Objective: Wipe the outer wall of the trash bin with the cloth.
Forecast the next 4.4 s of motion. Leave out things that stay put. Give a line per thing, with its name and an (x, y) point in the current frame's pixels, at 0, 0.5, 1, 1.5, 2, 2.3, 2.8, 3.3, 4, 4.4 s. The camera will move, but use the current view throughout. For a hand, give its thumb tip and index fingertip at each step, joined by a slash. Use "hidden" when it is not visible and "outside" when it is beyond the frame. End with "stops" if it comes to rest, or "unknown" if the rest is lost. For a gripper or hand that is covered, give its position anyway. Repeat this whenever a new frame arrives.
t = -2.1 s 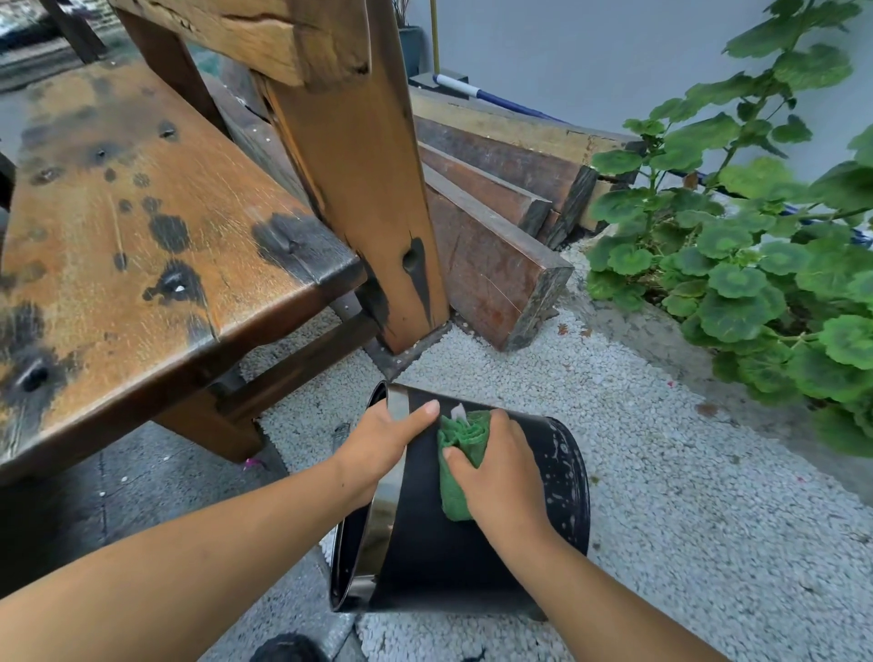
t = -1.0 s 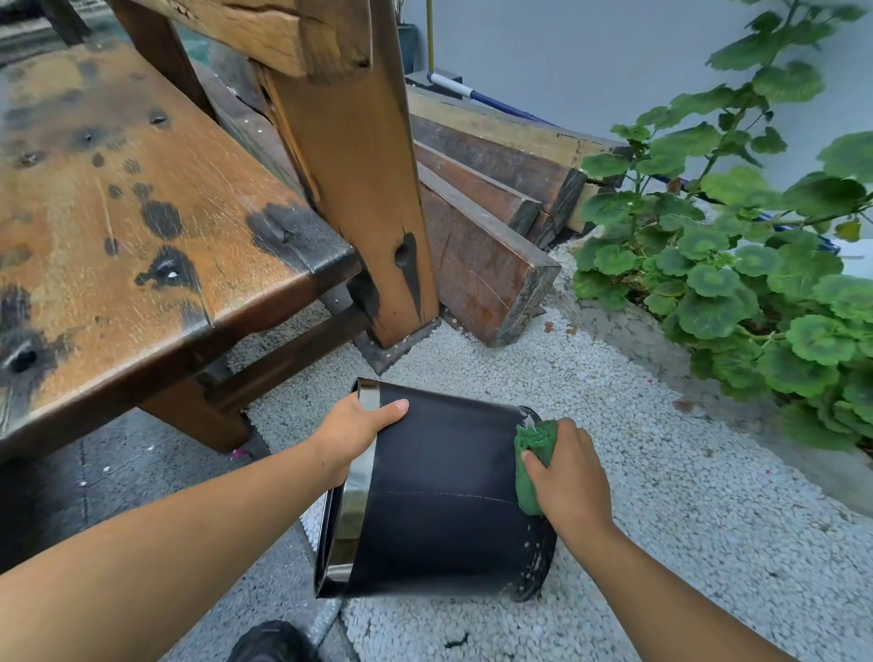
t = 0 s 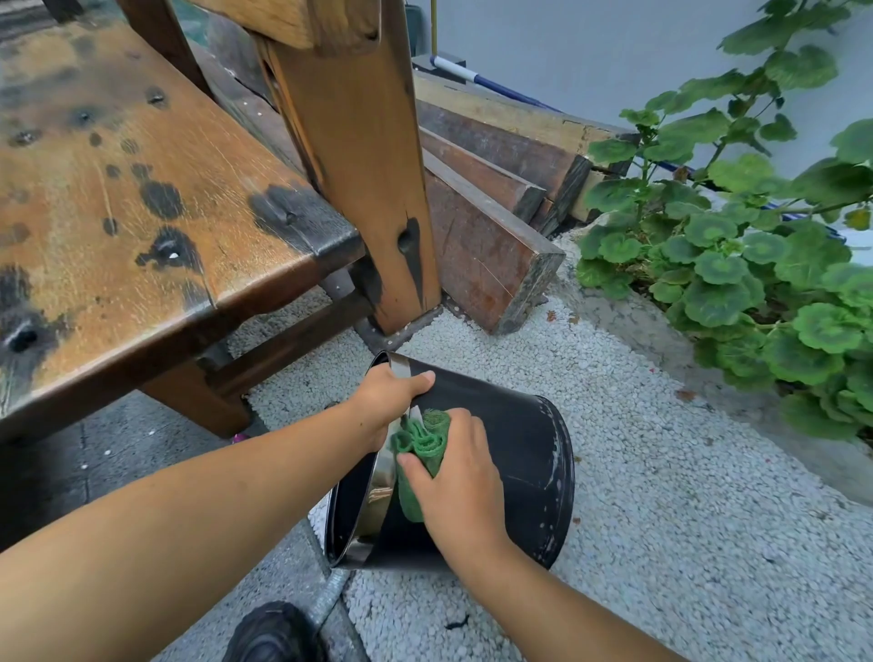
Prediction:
black trash bin with silver rim: (450, 468) (440, 471) (435, 472) (438, 474) (438, 466) (437, 467) (433, 464) (433, 464) (418, 440) (426, 433)
green cloth: (419, 460) (492, 471) (527, 472) (574, 378) (530, 402) (539, 426) (529, 500) (525, 527) (549, 445) (565, 418)
left hand: (432, 375)/(428, 390) (418, 375)/(415, 388) (410, 379)/(401, 392) (410, 383)/(399, 395) (405, 377)/(405, 387) (402, 376)/(402, 384) (399, 374)/(396, 386) (395, 400)/(397, 406) (393, 371)/(404, 353) (402, 358)/(413, 353)
right hand: (403, 447)/(439, 427) (478, 459)/(507, 442) (510, 460)/(539, 446) (579, 397)/(580, 372) (529, 416)/(516, 395) (533, 446)/(526, 411) (531, 531)/(518, 482) (529, 565)/(512, 507) (533, 446)/(526, 422) (551, 417)/(549, 411)

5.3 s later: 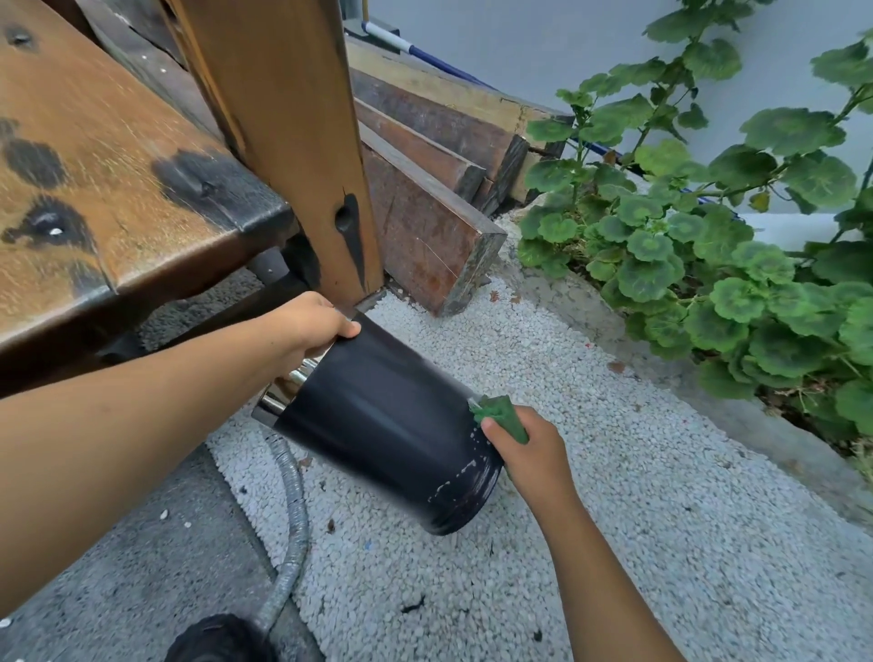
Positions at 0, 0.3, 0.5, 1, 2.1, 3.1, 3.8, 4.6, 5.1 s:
black trash bin with silver rim: (379, 416) (383, 414) (381, 413) (407, 397) (397, 448) (387, 442) (380, 436) (379, 419) (383, 413)
green cloth: (501, 416) (495, 442) (477, 474) (547, 406) (515, 389) (478, 467) (456, 508) (511, 430) (496, 396)
left hand: (358, 332)/(354, 324) (357, 326)/(346, 326) (356, 325)/(346, 324) (402, 295)/(393, 302) (374, 341)/(366, 352) (366, 336)/(358, 348) (322, 424)/(316, 414) (372, 346)/(382, 330) (362, 314)/(340, 307)
right hand: (486, 419)/(489, 435) (479, 451)/(484, 422) (459, 493)/(472, 443) (530, 395)/(525, 392) (500, 388)/(499, 392) (466, 498)/(484, 440) (448, 543)/(458, 476) (499, 418)/(492, 415) (481, 391)/(477, 388)

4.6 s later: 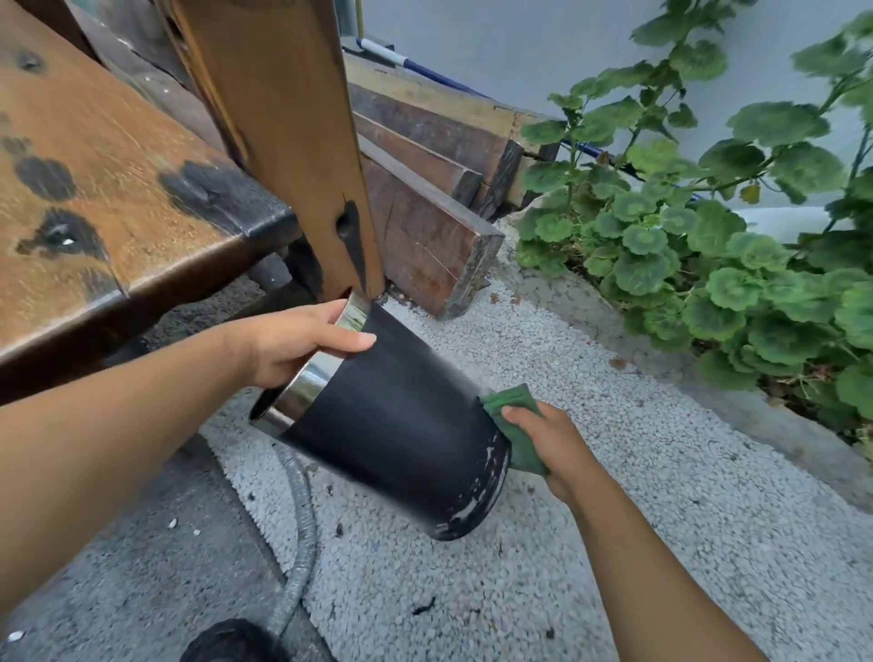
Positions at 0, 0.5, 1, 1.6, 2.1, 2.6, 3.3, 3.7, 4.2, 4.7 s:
black trash bin with silver rim: (385, 416) (388, 413) (387, 407) (387, 412) (381, 387) (378, 402) (382, 406) (381, 406) (394, 404) (421, 407)
green cloth: (516, 426) (499, 393) (506, 415) (491, 460) (510, 400) (499, 374) (506, 387) (509, 402) (478, 465) (538, 493)
left hand: (376, 344)/(385, 330) (364, 316)/(343, 311) (376, 314)/(367, 305) (370, 311)/(353, 315) (388, 307)/(374, 296) (385, 282)/(340, 299) (385, 292)/(349, 296) (392, 290)/(355, 307) (409, 284)/(365, 276) (442, 309)/(418, 321)
right hand: (503, 415)/(495, 412) (485, 389)/(480, 387) (492, 420)/(486, 418) (478, 465)/(483, 438) (495, 391)/(496, 389) (484, 368)/(485, 368) (488, 371)/(485, 383) (493, 402)/(489, 396) (460, 486)/(486, 436) (521, 497)/(530, 458)

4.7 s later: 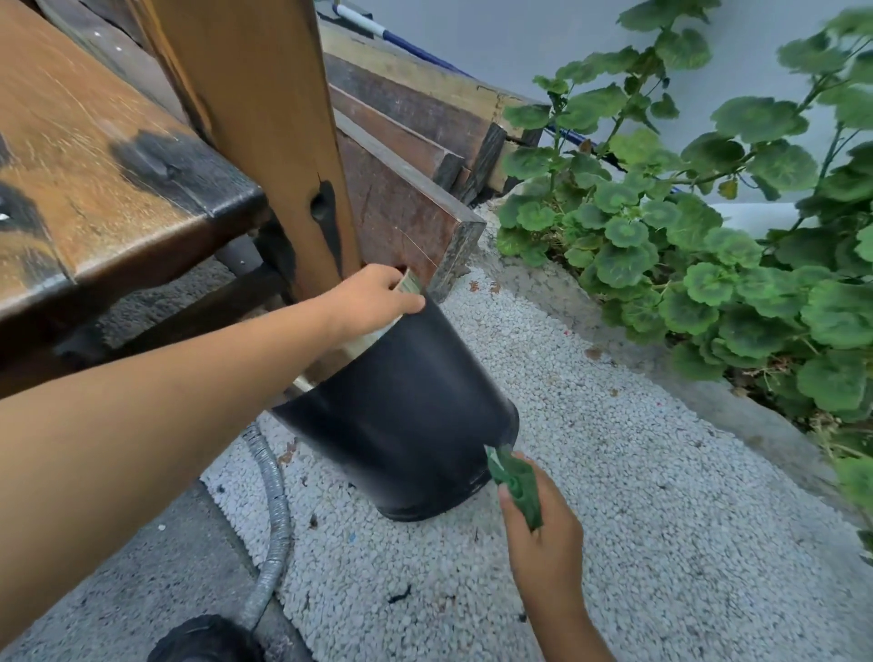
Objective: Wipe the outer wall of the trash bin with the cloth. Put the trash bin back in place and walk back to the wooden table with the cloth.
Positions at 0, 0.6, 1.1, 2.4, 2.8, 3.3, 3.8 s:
black trash bin with silver rim: (400, 399) (440, 419) (447, 428) (443, 337) (451, 333) stops
green cloth: (517, 485) (483, 379) (525, 429) (505, 241) hidden hidden hidden
left hand: (423, 298)/(397, 311) (458, 449)/(421, 440) (397, 469)/(360, 435) (434, 275)/(421, 255) unknown
right hand: (500, 489)/(510, 449) (499, 385)/(482, 393) (524, 468)/(539, 429) (509, 258)/(507, 248) unknown

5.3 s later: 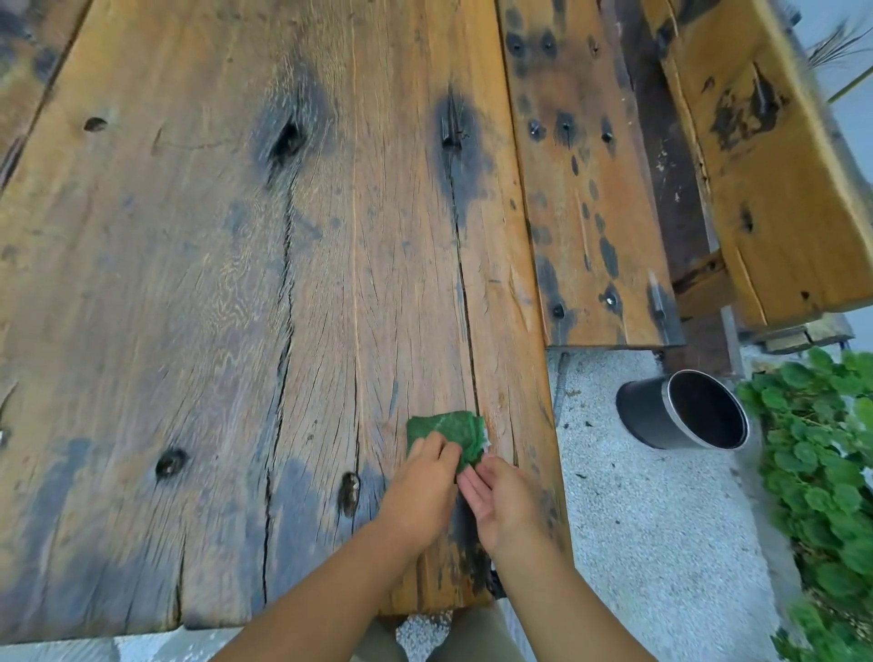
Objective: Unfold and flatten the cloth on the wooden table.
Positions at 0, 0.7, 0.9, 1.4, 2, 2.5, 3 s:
green cloth: (446, 435) (409, 444) (405, 447) (415, 447) (407, 451) (405, 487) (406, 491)
left hand: (446, 476)/(461, 445) (357, 465)/(350, 461) (339, 479)/(333, 480) (386, 446)/(388, 413) (352, 499)/(371, 480) (354, 582)/(364, 566) (378, 509)/(379, 448)
right hand: (477, 463)/(476, 458) (393, 455)/(382, 439) (383, 461)/(376, 444) (453, 441)/(442, 417) (463, 470)/(453, 458) (450, 545)/(446, 531) (432, 516)/(427, 447)

